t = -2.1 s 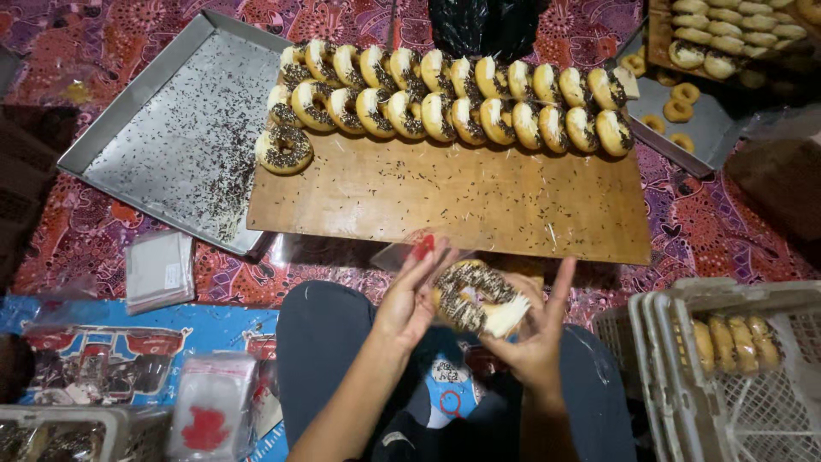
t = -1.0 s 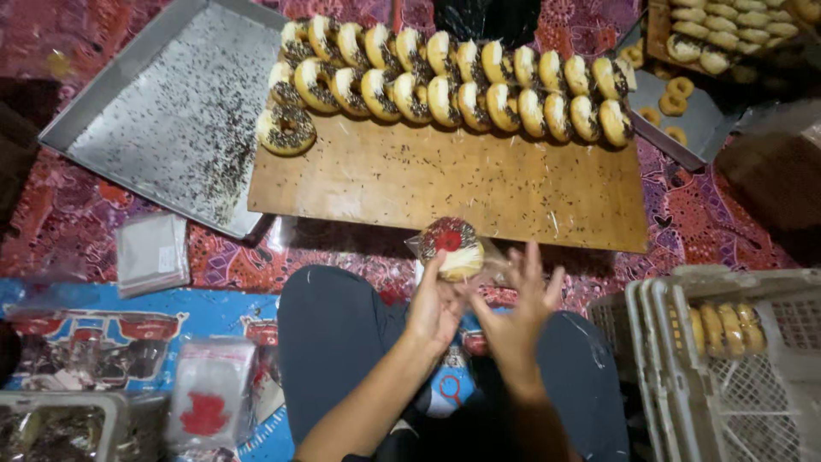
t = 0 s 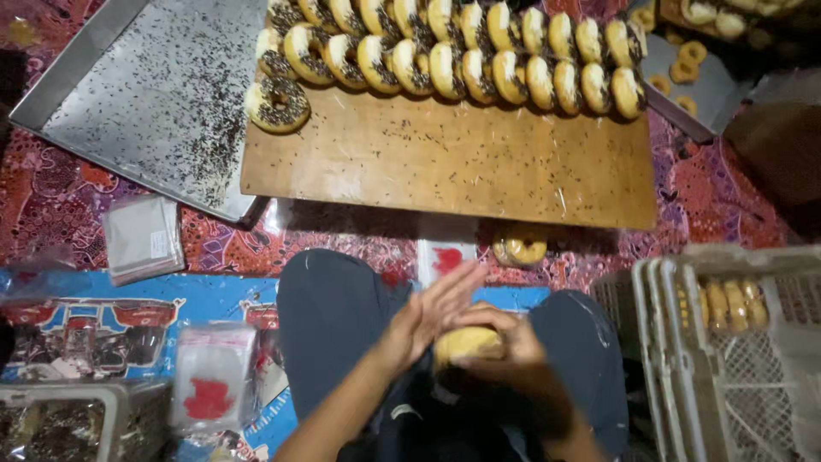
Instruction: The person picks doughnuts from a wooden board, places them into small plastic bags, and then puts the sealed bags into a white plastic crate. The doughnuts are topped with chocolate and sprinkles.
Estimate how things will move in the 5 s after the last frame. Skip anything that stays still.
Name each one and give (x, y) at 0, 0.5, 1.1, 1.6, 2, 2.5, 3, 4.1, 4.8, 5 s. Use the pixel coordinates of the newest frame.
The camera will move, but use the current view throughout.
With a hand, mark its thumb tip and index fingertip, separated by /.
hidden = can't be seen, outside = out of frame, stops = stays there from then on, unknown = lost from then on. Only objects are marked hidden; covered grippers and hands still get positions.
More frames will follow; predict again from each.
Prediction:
doughnut with chocolate sprinkles: (468, 349) (337, 303) (507, 277) (731, 438) (722, 387) hidden hidden hidden (719, 383) (719, 383)
stack of bagged doughnuts: (520, 246) (520, 246) (532, 266) (818, 391) hidden hidden hidden hidden hidden hidden
doughnut with chocolate sprinkles: (278, 104) (278, 104) (278, 104) (278, 104) (278, 104) (278, 104) (278, 104) (405, 228) (479, 255) (472, 243)
clear plastic bag with red logo: (468, 349) (338, 306) (507, 277) (731, 438) (722, 387) hidden hidden hidden (719, 383) (719, 383)
clear plastic bag with red logo: (446, 261) (446, 261) (446, 261) (446, 261) (446, 261) (449, 268) (264, 246) (332, 221) (457, 234) (469, 239)
left hand: (462, 330)/(494, 317) (314, 316)/(306, 315) (516, 257)/(514, 255) (513, 334)/(517, 311) (445, 286)/(440, 270) (438, 278)/(426, 243) (246, 245)/(259, 229) (340, 220)/(357, 207) (457, 240)/(459, 233) (467, 242)/(479, 240)
right hand: (467, 364)/(459, 331) (368, 297)/(369, 294) (553, 253)/(536, 247) (758, 415)/outside (684, 347)/(704, 323) (452, 238)/(449, 224) (317, 168)/(340, 136) (399, 250)/(478, 178) (468, 293)/(576, 241) (475, 287)/(576, 241)

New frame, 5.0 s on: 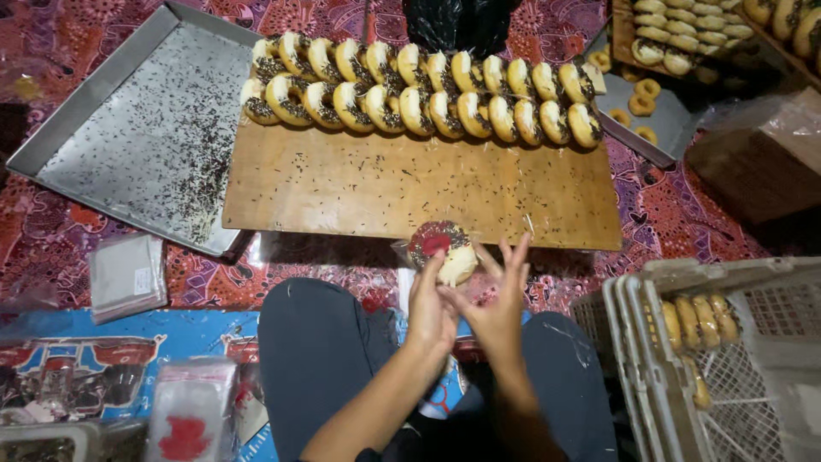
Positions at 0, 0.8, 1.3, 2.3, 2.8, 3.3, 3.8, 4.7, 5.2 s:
doughnut with chocolate sprinkles: (443, 253) (442, 402) (431, 398) (329, 307) (475, 269) (495, 275) stops
doughnut with chocolate sprinkles: (584, 124) (584, 124) (584, 124) (584, 124) (584, 124) (584, 124) (584, 124) (549, 233) (465, 263)
clear plastic bag with red logo: (439, 249) (445, 397) (434, 388) (329, 309) (475, 269) (494, 276) stops
clear plastic bag with red logo: hidden (434, 288) (434, 288) (434, 288) (434, 288) (440, 292) (387, 275) (430, 241) (462, 262)
left hand: (438, 252)/(451, 251) (448, 352)/(452, 351) (430, 364)/(436, 352) (309, 353)/(303, 354) (406, 303)/(394, 276) (429, 290)/(417, 254) (380, 254)/(402, 257) (400, 230)/(428, 226) (453, 265)/(458, 257)
right hand: (446, 295)/(532, 242) (499, 331)/(494, 301) (488, 334)/(485, 318) (363, 328)/(361, 323) (473, 272)/(487, 267) (442, 244)/(467, 234) (565, 157)/(625, 153) (526, 244)/(630, 220) (468, 304)/(558, 244)

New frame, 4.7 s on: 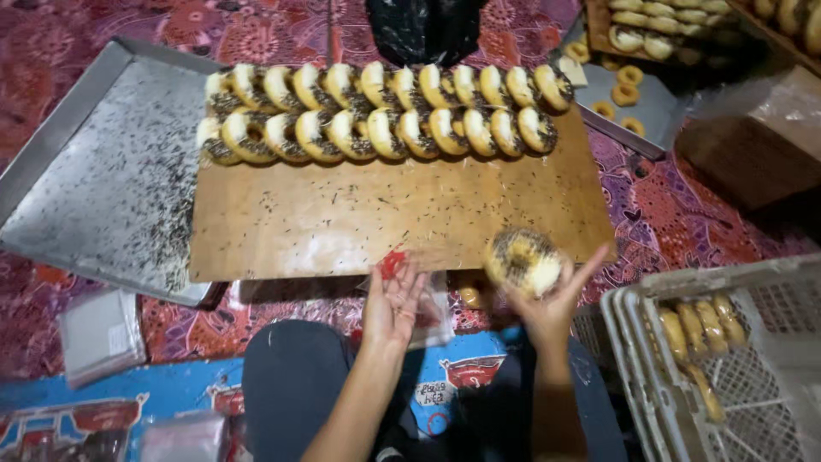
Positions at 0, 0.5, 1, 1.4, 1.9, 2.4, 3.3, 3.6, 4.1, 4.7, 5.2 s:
doughnut with chocolate sprinkles: (523, 263) (438, 300) (468, 384) (449, 433) (378, 390) (343, 368) (488, 283) stops
doughnut with chocolate sprinkles: (536, 130) (536, 130) (536, 130) (536, 130) (536, 130) (536, 130) (536, 130) (542, 136) (538, 214) (457, 313) (473, 380)
clear plastic bag with red logo: (403, 276) (433, 300) (468, 378) (455, 428) (378, 395) (343, 368) (488, 283) stops
clear plastic bag with red logo: (421, 312) (421, 312) (421, 312) (421, 312) (421, 312) (421, 312) (391, 318) (370, 328) (378, 297) (449, 306) (473, 372)
left hand: (371, 266)/(401, 258) (426, 305)/(432, 294) (442, 343)/(456, 334) (447, 432)/(458, 425) (338, 370)/(347, 367) (324, 392)/(318, 378) (394, 300)/(379, 286) (341, 304)/(364, 296) (349, 285)/(376, 275) (435, 305)/(439, 293) (459, 349)/(464, 334)
right hand: (501, 276)/(605, 244) (442, 353)/(531, 282) (492, 354)/(487, 336) (528, 390)/(524, 348) (383, 346)/(374, 343) (377, 353)/(380, 345) (431, 306)/(428, 305) (528, 139)/(587, 135) (525, 233)/(603, 212) (453, 342)/(548, 291) (497, 344)/(491, 330)

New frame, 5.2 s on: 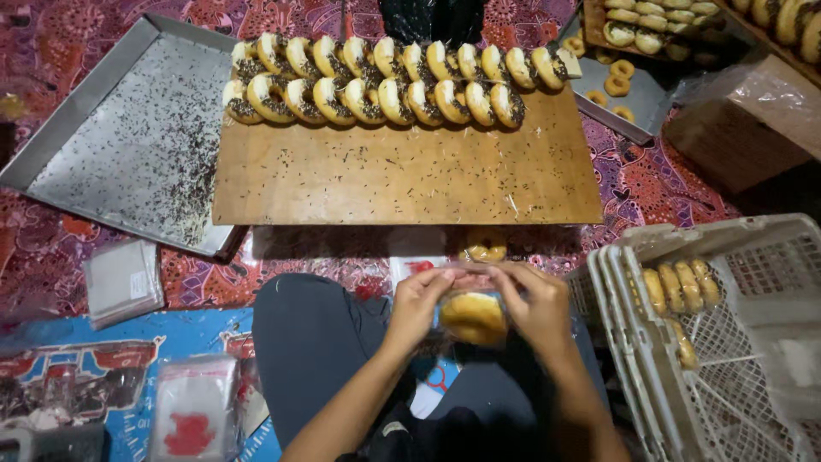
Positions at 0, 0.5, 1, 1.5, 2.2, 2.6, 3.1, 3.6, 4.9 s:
doughnut with chocolate sprinkles: (481, 254) (481, 254) (481, 254) (481, 254) (694, 428) (740, 332) stops
doughnut with chocolate sprinkles: (486, 250) (486, 250) (486, 250) (486, 250) (697, 449) (726, 330) (715, 326) stops
doughnut with chocolate sprinkles: (472, 317) (452, 386) (349, 286) (432, 266) outside (714, 332) (697, 324) stops
doughnut with chocolate sprinkles: (507, 105) (507, 105) (507, 105) (507, 105) (507, 105) (507, 105) (507, 105) (507, 105) (446, 251)
clear plastic bag with red logo: (472, 311) (450, 385) (346, 286) (432, 261) outside hidden hidden hidden hidden
clear plastic bag with red logo: (418, 269) (418, 269) (418, 269) (418, 269) (418, 269) (418, 269) (419, 281) (352, 261) (407, 234)
left hand: (459, 286)/(464, 274) (432, 352)/(452, 341) (322, 316)/(321, 313) (406, 280)/(402, 270) (548, 388)/(562, 362) (425, 295)/(420, 280) (412, 293)/(396, 257) (332, 252)/(354, 253) (429, 238)/(409, 226)
right hand: (494, 276)/(488, 263) (489, 367)/(477, 324) (383, 293)/(377, 289) (442, 267)/(442, 262) (727, 411)/(716, 400) (688, 314)/(708, 293) (407, 258)/(400, 246) (504, 135)/(530, 133) (446, 271)/(526, 213)

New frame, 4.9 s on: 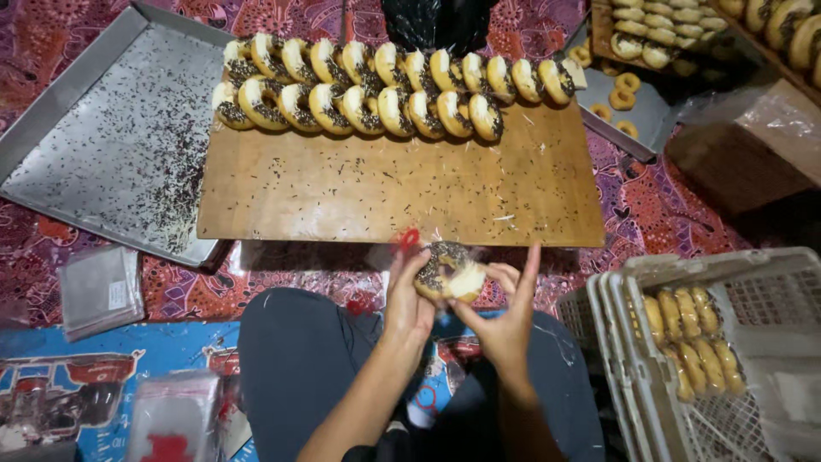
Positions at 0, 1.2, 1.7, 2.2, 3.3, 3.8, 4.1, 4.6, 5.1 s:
doughnut with chocolate sprinkles: (449, 272) (458, 366) (391, 342) (371, 325) (492, 271) stops
doughnut with chocolate sprinkles: (485, 117) (485, 117) (485, 117) (485, 117) (485, 117) (512, 192) (498, 222) (455, 277) (465, 330)
clear plastic bag with red logo: (410, 254) (463, 362) (386, 346) (370, 323) (492, 271) stops
clear plastic bag with red logo: (416, 284) (416, 284) (416, 284) (416, 284) (370, 283) (363, 274) (404, 241) (435, 263) (465, 323)
left hand: (432, 260)/(412, 244) (454, 367)/(462, 365) (350, 319)/(356, 309) (346, 346)/(344, 329) (350, 269)/(372, 263) (338, 264)/(364, 257) (374, 231)/(399, 225) (427, 263)/(427, 252) (443, 289)/(454, 282)
right hand: (449, 296)/(533, 241) (500, 322)/(499, 298) (407, 298)/(392, 298) (397, 316)/(393, 304) (491, 163)/(520, 150) (503, 226)/(565, 181) (477, 256)/(565, 198) (457, 318)/(540, 252) (491, 293)/(486, 287)

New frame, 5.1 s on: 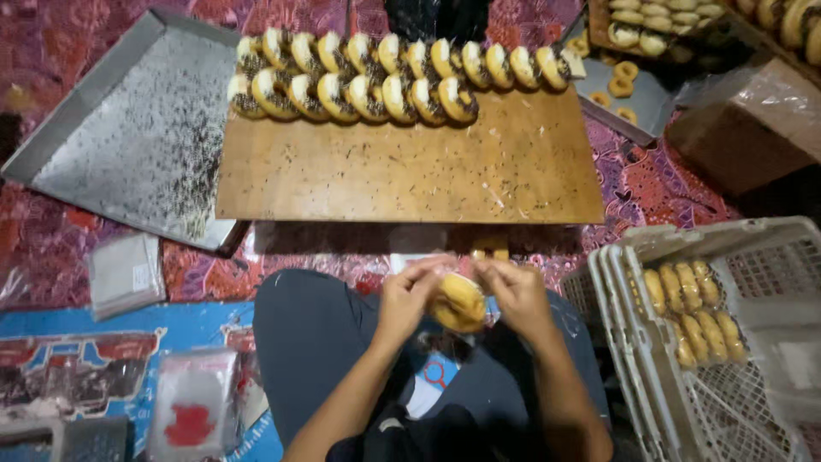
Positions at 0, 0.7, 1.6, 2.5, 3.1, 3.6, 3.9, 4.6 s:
doughnut with chocolate sprinkles: (458, 303) (445, 355) (340, 283) (498, 261) stops
doughnut with chocolate sprinkles: (457, 99) (457, 99) (457, 99) (457, 99) (457, 99) (472, 164) (483, 176) (471, 256)
clear plastic bag with red logo: (458, 298) (446, 356) (341, 286) (498, 261) stops
clear plastic bag with red logo: (421, 279) (421, 279) (421, 279) (421, 279) (390, 271) (339, 274) (391, 233) (466, 249)
left hand: (436, 267)/(447, 261) (448, 324)/(458, 329) (322, 304)/(319, 298) (408, 291)/(392, 253) (368, 267)/(381, 265) (319, 259)/(343, 257) (365, 226)/(392, 224) (452, 264)/(459, 259)
right hand: (482, 269)/(478, 263) (460, 348)/(458, 323) (368, 278)/(362, 278) (436, 254)/(442, 233) (433, 242)/(426, 226) (465, 190)/(509, 135) (467, 202)/(533, 164) (464, 298)/(547, 245)

